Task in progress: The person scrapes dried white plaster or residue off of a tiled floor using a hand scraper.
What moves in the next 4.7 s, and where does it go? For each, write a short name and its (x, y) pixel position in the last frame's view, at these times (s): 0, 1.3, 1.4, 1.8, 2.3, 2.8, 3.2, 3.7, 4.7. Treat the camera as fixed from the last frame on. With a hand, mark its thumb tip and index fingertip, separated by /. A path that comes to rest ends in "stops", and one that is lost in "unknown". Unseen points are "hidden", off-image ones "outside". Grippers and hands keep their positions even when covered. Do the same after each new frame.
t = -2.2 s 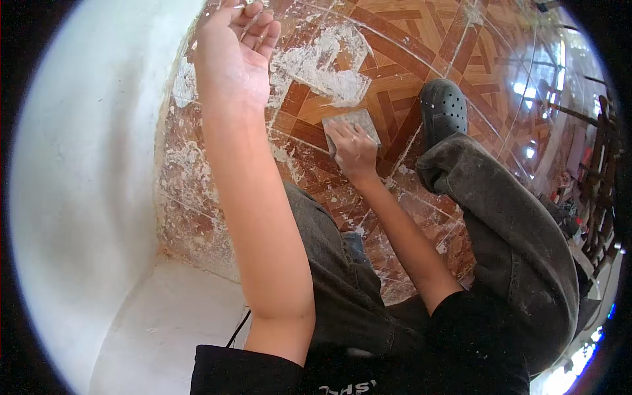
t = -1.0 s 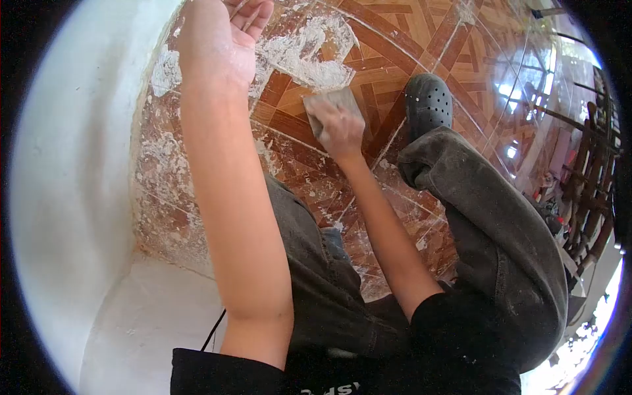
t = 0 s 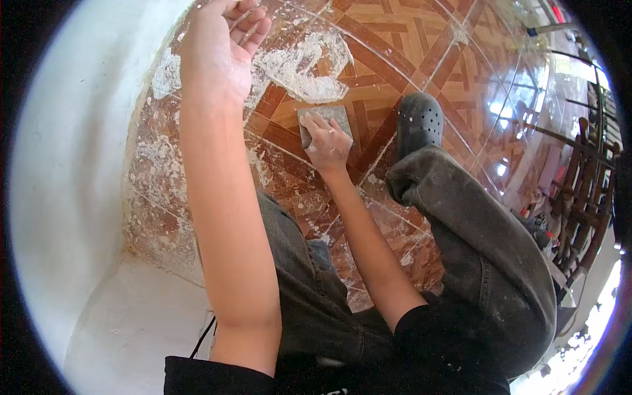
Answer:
gray rectangular hand scraper: (324, 125) (325, 152) (322, 143) (321, 115) (333, 130) (347, 127) (351, 126) (347, 117) (348, 116)
left hand: outside (175, 82)/(177, 84) (206, 87)/(206, 91) (290, 113)/(292, 128) (307, 130)/(314, 136) (324, 128)/(333, 136) (328, 127)/(339, 137) (328, 120)/(341, 128) (326, 115)/(340, 120)
right hand: (312, 127)/(306, 117) (320, 164)/(299, 155) (315, 156)/(298, 142) (319, 128)/(302, 100) (354, 111)/(360, 102) (355, 113)/(359, 119) (358, 110)/(359, 117) (355, 102)/(357, 109) (353, 98)/(351, 107)

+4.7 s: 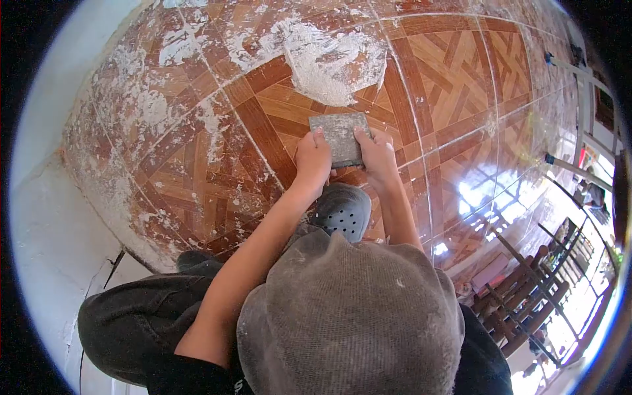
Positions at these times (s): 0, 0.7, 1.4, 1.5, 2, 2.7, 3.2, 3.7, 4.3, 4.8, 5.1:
gray rectangular hand scraper: (340, 139) (337, 134) (335, 123) (336, 122) (334, 135) (336, 128) (335, 118) (330, 130) (289, 126) (334, 144) (340, 126)
left hand: (318, 126)/(329, 139) (318, 117)/(328, 129) (317, 113)/(325, 128) (316, 110)/(324, 124) (317, 117)/(324, 133) (318, 112)/(324, 127) (317, 104)/(322, 120) (310, 111)/(311, 130) (267, 101)/(256, 118) (319, 134)/(309, 137) (329, 125)/(322, 129)
right hand: (357, 125)/(349, 132) (354, 123)/(346, 130) (353, 119)/(344, 126) (354, 114)/(345, 122) (352, 121)/(344, 128) (353, 116)/(347, 123) (351, 111)/(345, 118) (347, 121)/(338, 127) (299, 130)/(290, 137) (347, 143)/(339, 147) (355, 123)/(349, 129)

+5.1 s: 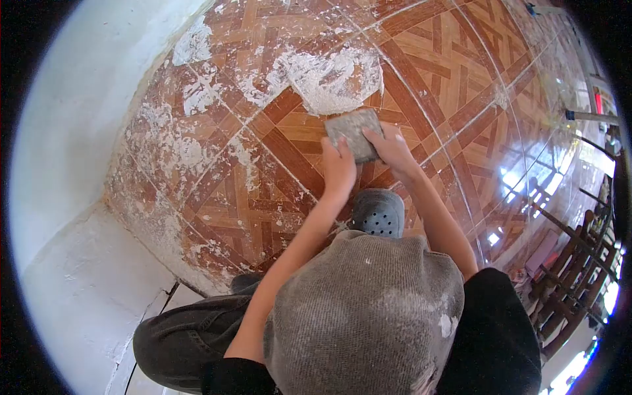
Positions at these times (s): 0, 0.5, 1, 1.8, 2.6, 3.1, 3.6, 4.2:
gray rectangular hand scraper: (354, 136) (362, 137) (415, 58) (390, 38) (400, 36) (394, 43) (387, 39) (379, 31)
left hand: (344, 137)/(340, 142) (340, 135)/(344, 142) (375, 82)/(377, 95) unknown
right hand: (366, 130)/(364, 137) (379, 131)/(372, 134) (424, 52)/(419, 50) (388, 27)/(391, 9) (395, 26)/(398, 8) (393, 30)/(399, 7) (381, 29)/(382, 7) (369, 27)/(371, 6)

